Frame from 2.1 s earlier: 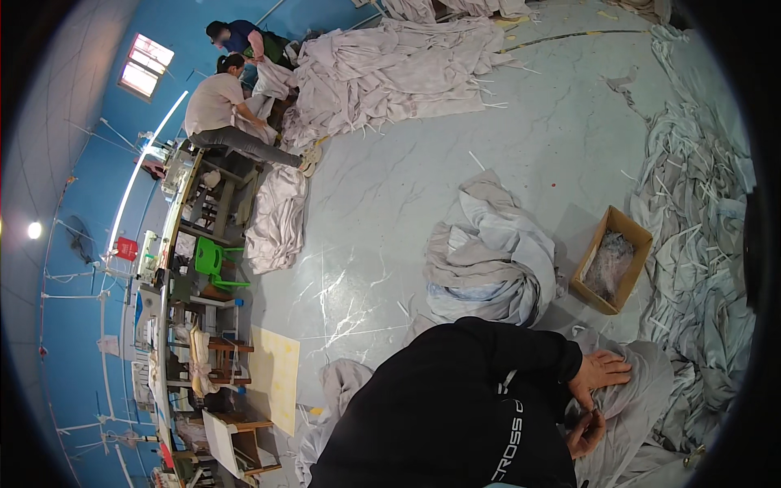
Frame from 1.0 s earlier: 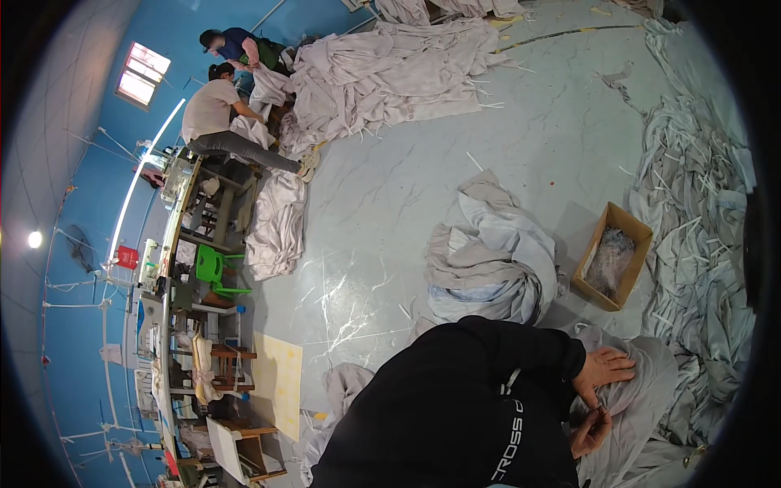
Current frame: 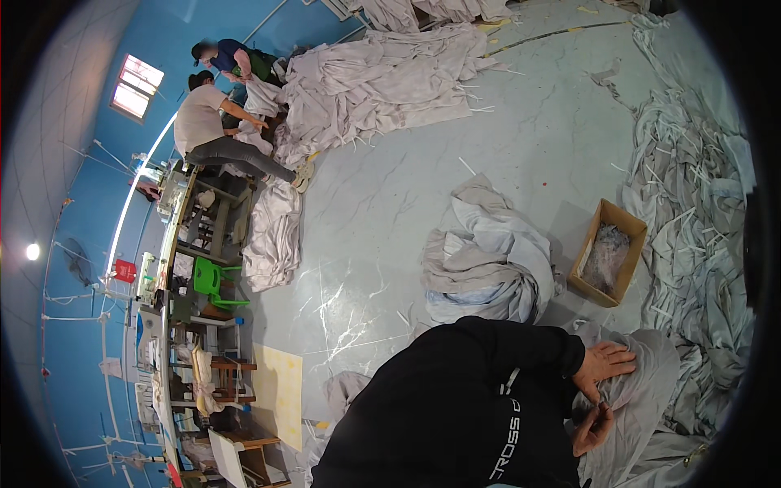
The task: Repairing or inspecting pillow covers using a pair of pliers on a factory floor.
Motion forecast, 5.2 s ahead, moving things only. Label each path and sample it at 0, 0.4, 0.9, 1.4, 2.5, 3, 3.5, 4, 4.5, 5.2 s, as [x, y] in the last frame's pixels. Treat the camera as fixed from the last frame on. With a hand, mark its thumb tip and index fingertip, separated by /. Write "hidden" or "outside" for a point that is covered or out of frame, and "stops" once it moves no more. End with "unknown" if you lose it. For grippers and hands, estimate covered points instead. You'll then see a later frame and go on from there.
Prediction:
grey cover with blue printed side: [639, 398] [638, 397] [636, 411] [627, 400] [644, 403] [643, 394] [647, 400] [645, 402] [652, 398] [664, 393]
small black thread snips: hidden hidden hidden [582, 419] [631, 445] [625, 456] [621, 471] [609, 477] [624, 476] [636, 370]
right hand: [597, 412]/[605, 405] [592, 410]/[604, 404] [590, 420]/[602, 414] [566, 409]/[596, 406] [631, 436]/[629, 441] [627, 445]/[625, 449] [621, 461]/[619, 464] [610, 467]/[609, 471] [628, 464]/[633, 463] [630, 382]/[642, 371]

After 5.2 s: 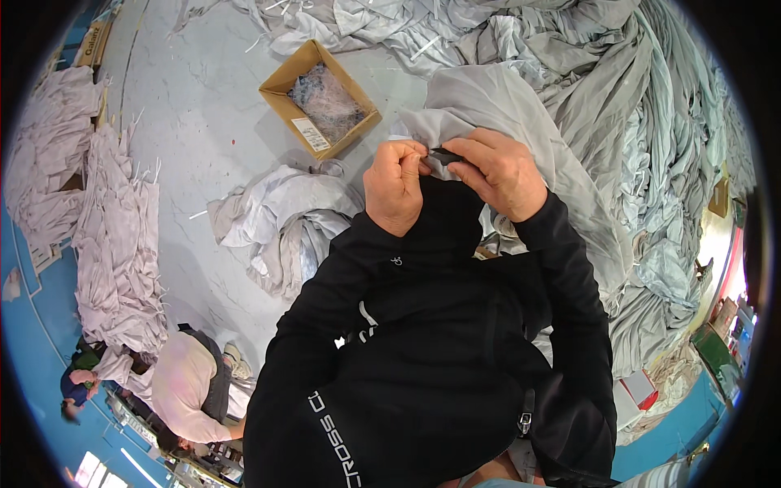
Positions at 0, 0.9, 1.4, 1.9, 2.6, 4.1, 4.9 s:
grey cover with blue printed side: [512, 116] [514, 125] [511, 124] [511, 122] [527, 151] [512, 166] [512, 186]
small black thread snips: [447, 155] [439, 166] [444, 160] [445, 155] [550, 222] [547, 244] [530, 260]
left hand: [413, 151]/[414, 155] [420, 158]/[418, 160] [407, 157]/[409, 161] [336, 128]/[337, 132] [453, 191]/[447, 145] [305, 113]/[307, 113] [287, 141]/[285, 144]
right hand: [460, 168]/[454, 146] [459, 175]/[449, 159] [461, 170]/[457, 156] [454, 169]/[450, 148] [518, 213]/[551, 188] [545, 248]/[552, 230] [536, 260]/[542, 246]

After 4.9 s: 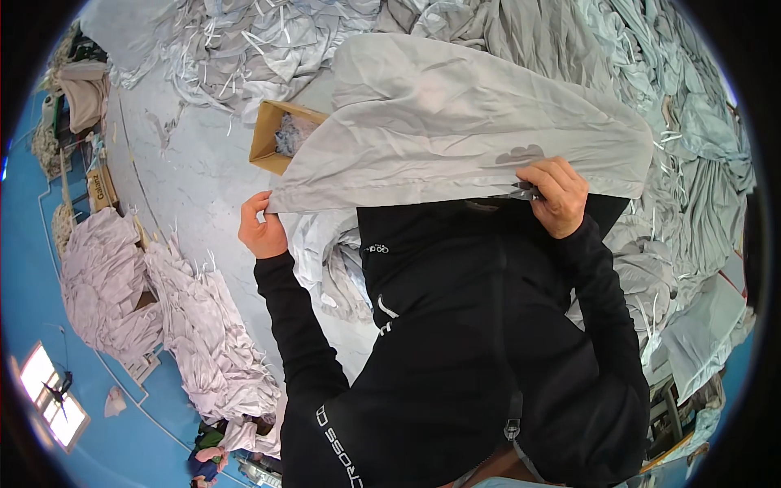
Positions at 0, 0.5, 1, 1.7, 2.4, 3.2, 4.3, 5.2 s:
grey cover with blue printed side: [464, 128] [441, 90] [419, 86] [454, 72] [461, 70] [456, 70] [390, 91] [386, 91]
small black thread snips: [527, 190] [563, 88] [546, 83] [451, 107] [418, 113] [401, 114] [438, 96] [437, 97]
left hand: [270, 199]/[268, 202] [248, 126]/[249, 126] [270, 102]/[272, 107] [404, 124]/[379, 105] [384, 121]/[377, 122] [389, 123]/[382, 124] [349, 180]/[307, 182] [393, 234]/[368, 245]
right hand: [538, 187]/[528, 170] [547, 86]/[552, 89] [535, 84]/[547, 90] [438, 111]/[432, 101] [428, 127]/[420, 98] [422, 126]/[409, 102] [439, 106]/[429, 83] [433, 102]/[430, 84]

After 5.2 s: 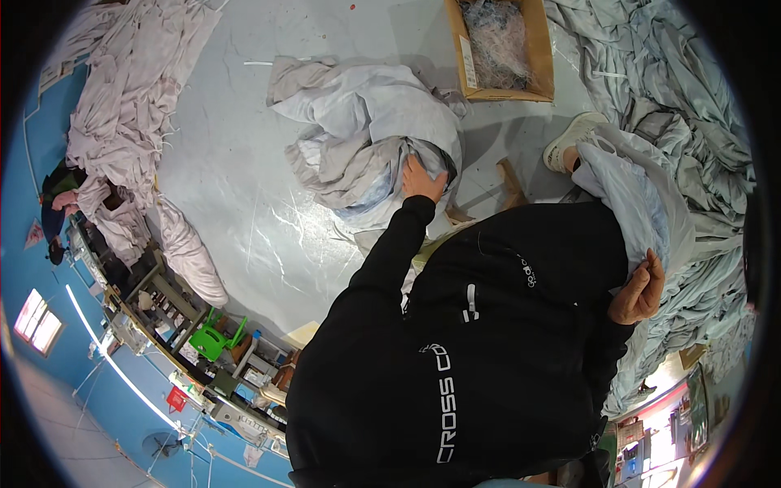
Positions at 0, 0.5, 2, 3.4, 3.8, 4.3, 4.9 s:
grey cover with blue printed side: [641, 201] [658, 222] [640, 202] [645, 214] [656, 255] [651, 292] [647, 289]
small black thread snips: [647, 266] [655, 281] hidden hidden [647, 317] [621, 319] [627, 309]
crumpled grey and pale blue fabric bundle: [370, 140] [418, 131] [371, 134] [361, 138] [602, 316] stops
left hand: [445, 176]/[411, 154] [442, 155]/[428, 143] [358, 154]/[351, 145] [326, 154]/[309, 157] [608, 196]/[619, 190] [654, 254]/[673, 255] [669, 214]/[669, 211]
right hand: [646, 269]/[652, 251] [649, 279]/[658, 265] [647, 283]/[650, 265] [639, 276]/[647, 261] [645, 324]/[646, 304] [621, 308]/[632, 307] [620, 311]/[629, 310]

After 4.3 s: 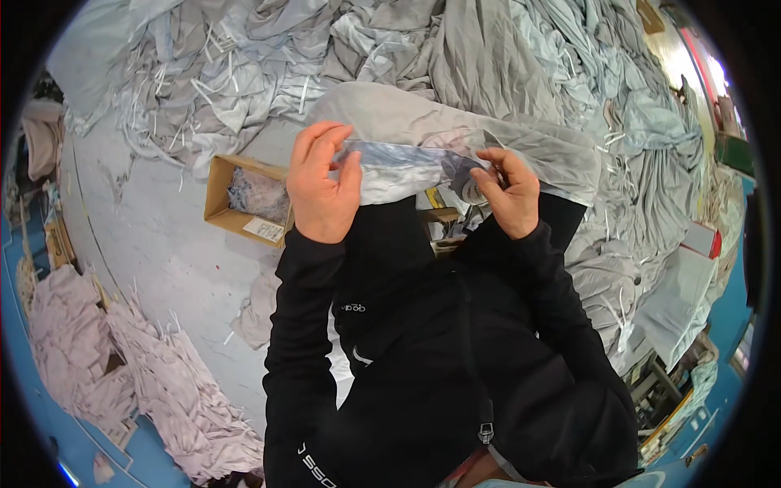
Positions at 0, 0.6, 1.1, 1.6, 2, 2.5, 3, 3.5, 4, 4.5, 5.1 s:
grey cover with blue printed side: [439, 137] [436, 142] [421, 134] [441, 139] [449, 145] [441, 168] [434, 178] [441, 181] [434, 176] [456, 148] [515, 104]
small black thread snips: [494, 172] [482, 162] [518, 132] [537, 146] [544, 165] [568, 185] [613, 186] [638, 159] [639, 176] [641, 201] [587, 168]
left hand: [355, 158]/[350, 130] [300, 149]/[297, 150] [281, 137]/[281, 136] [269, 143]/[269, 141] [281, 200]/[278, 192] [282, 237]/[286, 240] [324, 257]/[332, 259] [391, 291]/[397, 281] [440, 294]/[446, 279] [513, 210]/[534, 165] [469, 9]/[494, 1]
right hand: [477, 172]/[482, 152] [481, 174]/[487, 157] [514, 137]/[521, 132] [528, 157]/[529, 136] [533, 171]/[539, 145] [565, 180]/[568, 169] [601, 172]/[607, 169] [622, 153]/[621, 152] [631, 157]/[628, 156] [623, 190]/[631, 187] [567, 162]/[581, 153]

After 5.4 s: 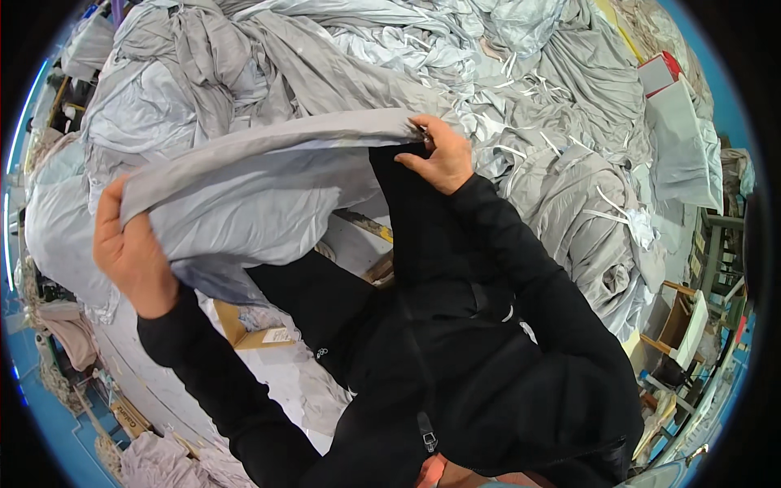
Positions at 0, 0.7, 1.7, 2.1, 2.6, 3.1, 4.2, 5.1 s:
grey cover with blue printed side: [262, 171] [312, 189] [342, 222] [313, 233] [311, 235] [313, 232] [320, 221] [311, 233]
small black thread snips: [421, 133] [600, 86] [506, 127] [427, 162] [421, 107] [409, 119] [401, 160] [454, 165]
left hand: [133, 203]/[132, 181] [112, 358]/[100, 347] [219, 314]/[219, 310] [222, 315]/[220, 309] [220, 314]/[222, 311] [209, 307]/[218, 307] [268, 292]/[249, 280] [247, 326]/[247, 326]
right hand: [401, 155]/[412, 121] [564, 72]/[572, 54] [502, 132]/[494, 116] [428, 167]/[411, 147] [409, 124]/[415, 128] [395, 125]/[413, 125] [407, 164]/[386, 157] [456, 157]/[440, 153]

